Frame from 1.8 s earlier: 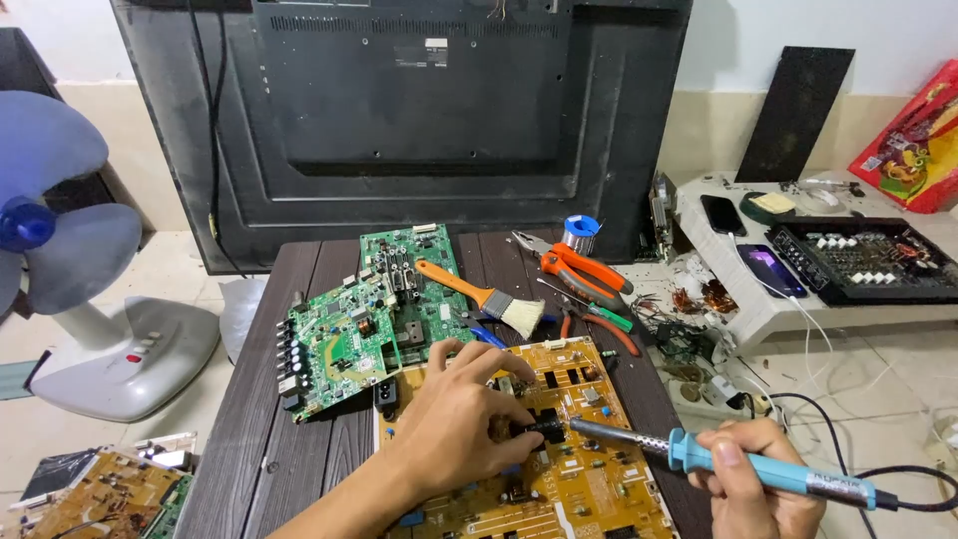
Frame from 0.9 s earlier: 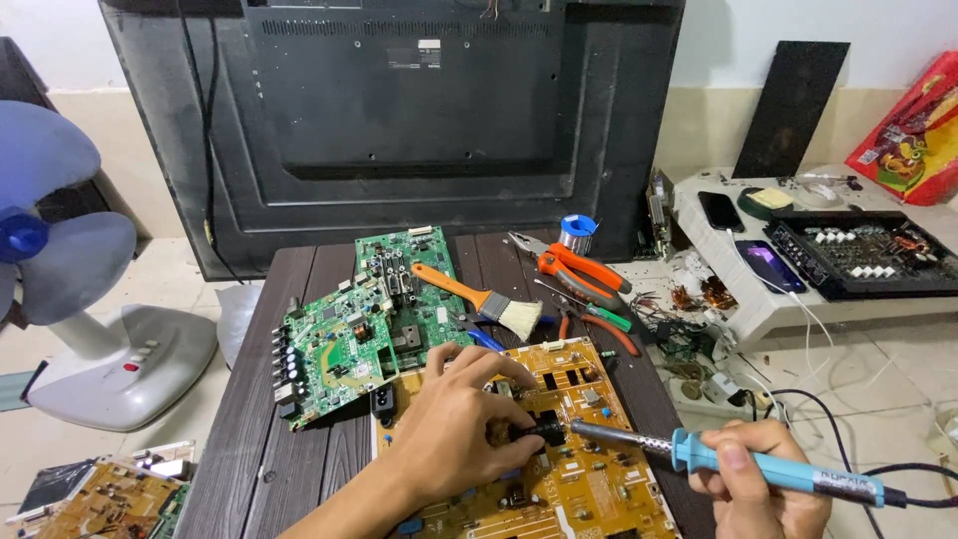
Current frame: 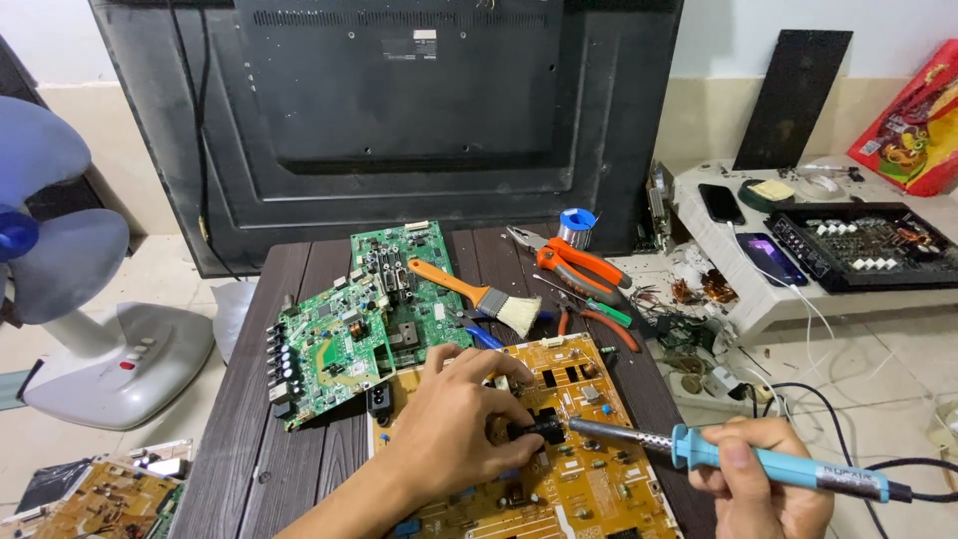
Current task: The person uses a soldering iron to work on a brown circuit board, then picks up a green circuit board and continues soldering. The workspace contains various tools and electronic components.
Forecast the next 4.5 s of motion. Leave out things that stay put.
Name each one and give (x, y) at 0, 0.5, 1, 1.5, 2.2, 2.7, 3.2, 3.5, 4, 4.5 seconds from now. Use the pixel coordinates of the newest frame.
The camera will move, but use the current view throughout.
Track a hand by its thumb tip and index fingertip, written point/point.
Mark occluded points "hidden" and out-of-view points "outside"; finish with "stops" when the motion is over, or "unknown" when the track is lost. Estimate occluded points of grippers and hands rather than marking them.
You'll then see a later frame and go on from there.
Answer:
light blue soldering iron: (724, 457) (725, 455) (725, 457) (727, 459) (730, 461) (738, 463) (740, 466) stops
black cylindrical capacitor: (542, 430) (541, 431) (541, 432) (544, 430) (551, 442) stops
left hand: (539, 445)/(526, 431) (539, 443)/(525, 430) (538, 440)/(525, 432) (541, 442)/(529, 435) (553, 459)/(541, 440) (553, 459)/(534, 449) (562, 465)/(547, 449) (557, 466)/(538, 450) stops
right hand: (732, 437)/(715, 439) (730, 438)/(715, 438) (728, 439)/(709, 440) (733, 440)/(714, 441) (737, 444)/(721, 446) (749, 441)/(728, 443) (748, 442)/(729, 448) stops

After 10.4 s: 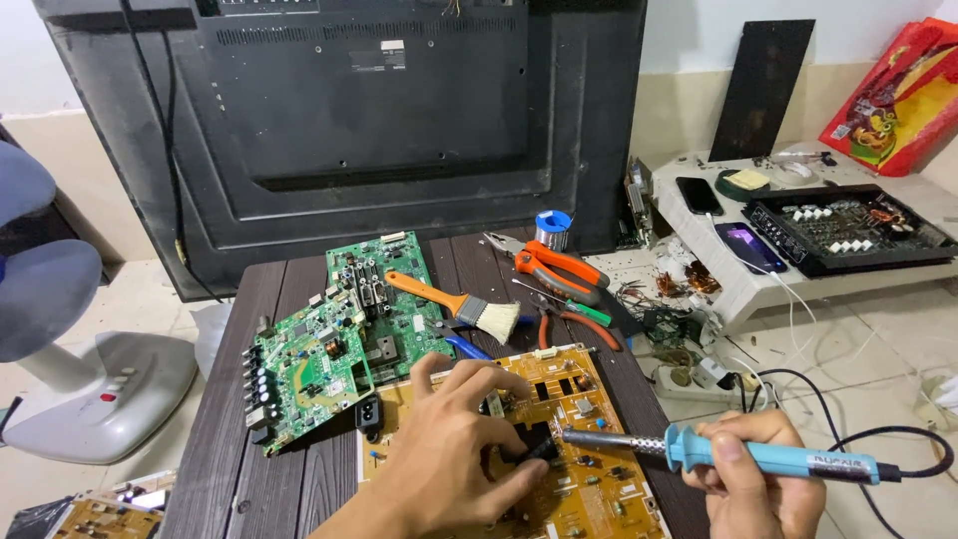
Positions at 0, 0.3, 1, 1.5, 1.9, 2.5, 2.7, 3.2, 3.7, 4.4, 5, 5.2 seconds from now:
left hand: (545, 473)/(517, 467) (546, 475)/(514, 469) (546, 475)/(514, 469) (545, 474)/(513, 470) (547, 473)/(513, 470) (547, 476)/(513, 471) (546, 476)/(515, 471) (546, 473)/(516, 468) (540, 469)/(515, 465) (539, 462)/(515, 453) (538, 462)/(527, 444) (535, 460)/(526, 444)

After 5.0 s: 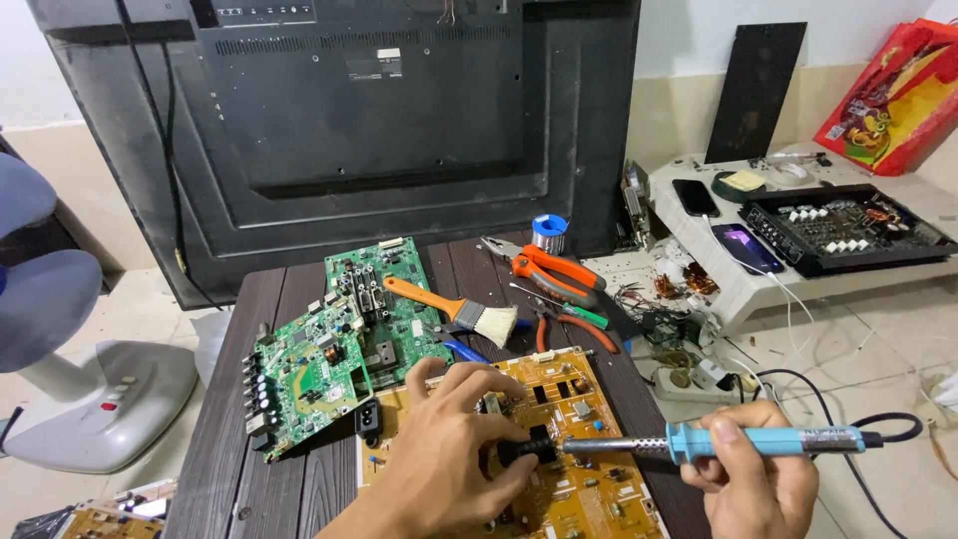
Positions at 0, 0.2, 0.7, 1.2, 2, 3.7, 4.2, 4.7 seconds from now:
black cylindrical capacitor: (527, 449) (525, 448) (519, 407) (494, 385) (495, 385) (508, 388) stops
left hand: (536, 465)/(525, 448) (533, 464)/(525, 448) (524, 421)/(515, 408) (491, 393)/(482, 381) (492, 394)/(483, 378) unknown

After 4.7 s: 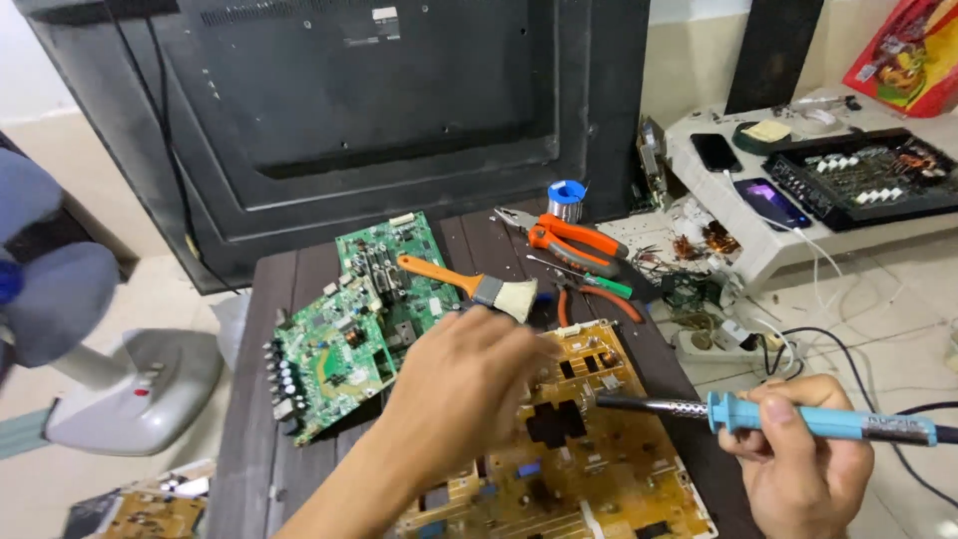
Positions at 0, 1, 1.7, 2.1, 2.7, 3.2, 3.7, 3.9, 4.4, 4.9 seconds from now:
light blue soldering iron: (757, 416) (730, 454) (766, 348) (722, 322) (708, 334) (704, 333) stops
left hand: (513, 369)/(549, 379) (542, 353)/(528, 342) (503, 343)/(506, 325) (524, 336)/(524, 313) (546, 340)/(543, 330) (545, 344)/(538, 332) stops
right hand: (773, 399)/(758, 416) (740, 441)/(726, 429) (802, 323)/(756, 335) (733, 297)/(708, 322) (724, 307)/(703, 329) (719, 309)/(700, 330) (714, 307)/(692, 328) stops

